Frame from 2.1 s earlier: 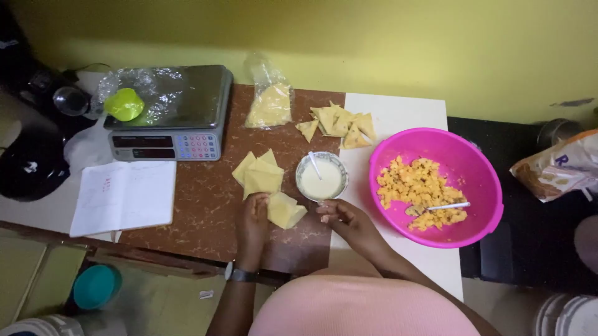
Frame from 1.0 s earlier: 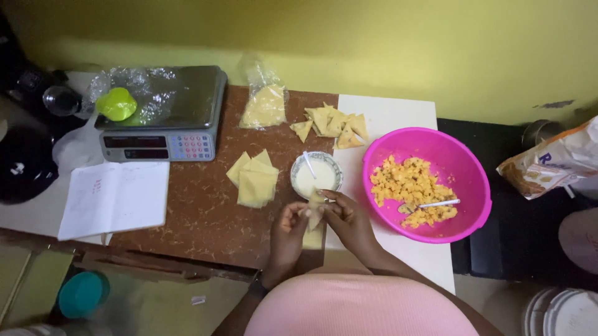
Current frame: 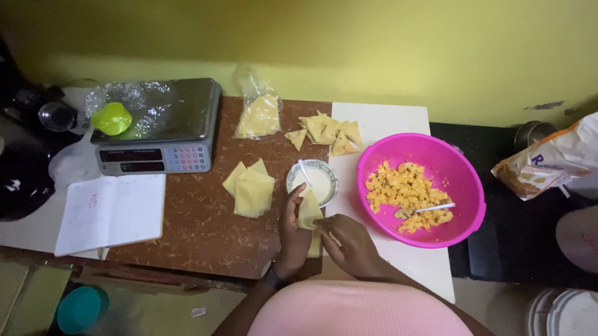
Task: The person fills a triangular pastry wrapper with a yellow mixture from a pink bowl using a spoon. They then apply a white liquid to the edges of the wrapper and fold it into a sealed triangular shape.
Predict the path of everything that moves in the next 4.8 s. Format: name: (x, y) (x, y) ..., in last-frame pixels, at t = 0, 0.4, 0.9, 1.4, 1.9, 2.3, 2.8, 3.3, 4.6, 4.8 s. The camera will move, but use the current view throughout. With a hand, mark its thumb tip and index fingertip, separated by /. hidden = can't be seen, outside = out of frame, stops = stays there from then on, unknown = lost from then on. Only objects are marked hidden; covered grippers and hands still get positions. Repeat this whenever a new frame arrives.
triangular pastry wrapper: (309, 211) (322, 224) (338, 238) (384, 239) (423, 234) (435, 237) (426, 212) (391, 209) (393, 211) (399, 207)
metal spoon: (426, 209) (426, 209) (426, 209) (426, 209) hidden hidden hidden (407, 213) (408, 207) (403, 200)
left hand: (320, 215)/(303, 187) (328, 223)/(325, 198) (349, 231)/(352, 208) (397, 252)/(401, 232) (432, 257)/(428, 225) (433, 248)/(425, 212) (428, 227)/(419, 198) (400, 222)/(389, 200) (411, 221)/(395, 198) (418, 230)/(398, 197)
right hand: (322, 233)/(315, 225) (333, 216)/(328, 207) (344, 209)/(339, 199) (391, 212)/(378, 204) (442, 197)/(427, 201) (451, 228)/(440, 222) (437, 226)/(433, 187) (442, 203)/(439, 204) (440, 208)/(433, 208) (438, 203)/(431, 201)

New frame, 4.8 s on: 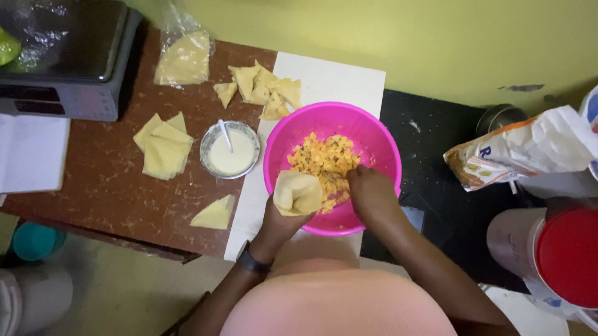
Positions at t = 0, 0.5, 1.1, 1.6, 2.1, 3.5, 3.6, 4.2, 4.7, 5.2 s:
triangular pastry wrapper: (297, 193) (296, 192) (295, 192) (294, 192) (315, 193) (331, 198) (330, 195) (330, 176) (332, 167) (338, 169)
metal spoon: (338, 176) (345, 194) (341, 193) (338, 204) (351, 182) (349, 161) (350, 156) (367, 136) (348, 223) (338, 225)
left hand: (310, 222)/(302, 181) (313, 205)/(302, 180) (312, 204)/(301, 179) (316, 206)/(302, 182) (335, 217)/(329, 178) (355, 227)/(347, 185) (351, 224)/(333, 162) (357, 198)/(336, 159) (350, 174)/(329, 147) (319, 163)/(338, 155)
right hand: (358, 189)/(353, 186) (365, 203)/(360, 201) (357, 204)/(351, 200) (350, 198)/(341, 197) (368, 186)/(362, 181) (344, 190)/(340, 185) (340, 184)/(340, 186) (378, 155)/(355, 146) (348, 215)/(346, 205) (335, 217)/(339, 206)

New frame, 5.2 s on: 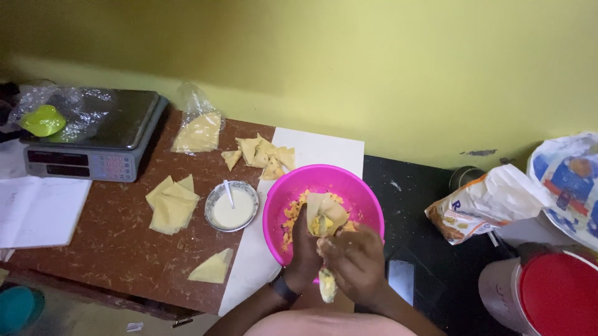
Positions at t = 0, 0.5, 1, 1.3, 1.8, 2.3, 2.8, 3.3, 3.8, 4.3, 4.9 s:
triangular pastry wrapper: (325, 216) (325, 228) (330, 220) (330, 227) (326, 232) (328, 218) (334, 227) (336, 229) (335, 231) (327, 238) (332, 230)
metal spoon: (325, 259) (354, 219) (363, 211) (359, 213) (355, 216) (331, 257) (357, 208) (360, 202) (353, 209) (351, 228) (360, 218)
left hand: (309, 210)/(325, 203) (343, 240)/(323, 209) (340, 238)/(335, 214) (345, 243)/(331, 210) (342, 239)/(327, 210) (339, 227)/(324, 202) (345, 239)/(342, 219) (343, 243)/(351, 232) (345, 252)/(340, 215) (346, 256)/(336, 224) (346, 256)/(336, 217)
right hand: (324, 255)/(326, 243) (347, 222)/(340, 222) (348, 212)/(351, 218) (347, 215)/(348, 222) (351, 219)/(347, 225) (335, 247)/(328, 237) (346, 210)/(349, 224) (350, 208)/(350, 216) (346, 211)/(345, 219) (346, 227)/(345, 237) (352, 221)/(355, 226)

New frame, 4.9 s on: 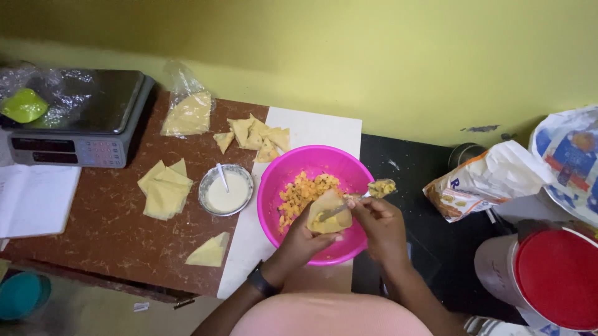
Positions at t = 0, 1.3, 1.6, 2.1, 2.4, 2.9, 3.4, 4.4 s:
triangular pastry wrapper: (328, 214) (296, 222) (293, 221) (288, 219) (288, 220) (299, 216) (308, 217) (316, 210)
metal spoon: (357, 201) (338, 211) (329, 224) (317, 221) (317, 234) (330, 200) (358, 194) (313, 248)
left hand: (342, 240)/(332, 200) (316, 238)/(298, 211) (313, 238)/(292, 210) (312, 231)/(290, 209) (311, 232)/(289, 208) (318, 234)/(300, 206) (326, 236)/(310, 208) (307, 197)/(326, 207)
right hand: (349, 204)/(351, 210) (351, 220)/(343, 220) (345, 237)/(339, 234) (332, 232)/(324, 231) (330, 237)/(322, 235) (342, 210)/(339, 202) (353, 199)/(357, 198) (315, 247)/(314, 239)

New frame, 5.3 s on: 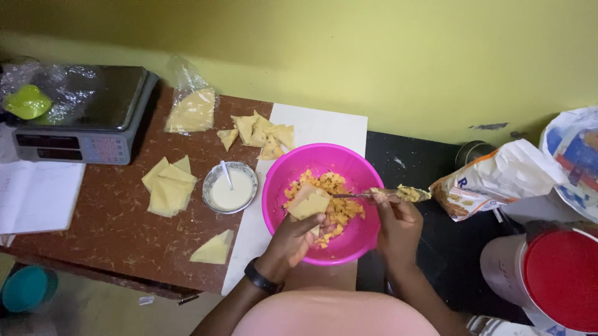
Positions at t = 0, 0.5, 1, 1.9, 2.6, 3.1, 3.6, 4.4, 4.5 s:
triangular pastry wrapper: (309, 205) (316, 219) (324, 217) (321, 217) (319, 210) (324, 209) (333, 223) (329, 228) (328, 228)
metal spoon: (381, 195) (367, 200) (347, 236) (350, 234) (364, 201) (368, 197) (362, 207) (354, 209) (356, 207)
left hand: (327, 214)/(324, 199) (328, 233)/(318, 206) (340, 226)/(337, 206) (334, 228)/(313, 200) (334, 225)/(326, 196) (340, 227)/(341, 202) (339, 238)/(335, 211) stops
right hand: (376, 192)/(374, 203) (369, 199)/(371, 207) (340, 234)/(341, 231) (344, 234)/(348, 227) (364, 201)/(360, 207) (365, 199)/(366, 205) (364, 205)/(364, 212) (351, 208)/(354, 217) (356, 208)/(357, 213)

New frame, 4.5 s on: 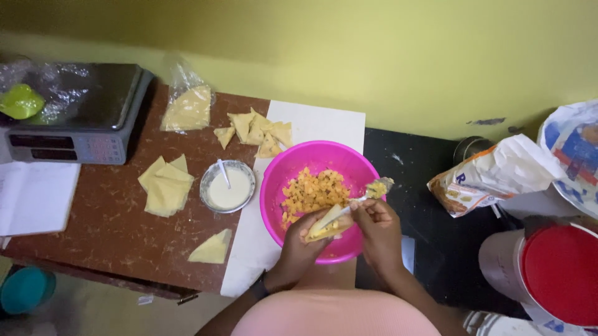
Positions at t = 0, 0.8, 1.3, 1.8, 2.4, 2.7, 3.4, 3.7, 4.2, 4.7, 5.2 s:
metal spoon: (355, 203) (360, 200) (365, 198) (365, 195) (348, 206) (350, 206) (335, 257) (357, 232) (361, 203) (355, 191) (356, 186)
left hand: (334, 236)/(330, 208) (341, 240)/(338, 210) (340, 241)/(343, 214) (329, 220)/(341, 206) (331, 221)/(339, 214) (336, 251)/(341, 241) (341, 238)/(327, 200) (339, 235)/(325, 197) (339, 243)/(337, 216) (346, 251)/(338, 216) (338, 246)/(336, 216)
right hand: (354, 205)/(355, 210) (358, 199)/(360, 208) (360, 198)/(363, 207) (360, 197)/(363, 204) (341, 216)/(343, 222) (344, 217)/(347, 216) (336, 255)/(332, 245) (346, 233)/(352, 222) (359, 204)/(358, 205) (351, 195)/(355, 197) (352, 189)/(358, 193)

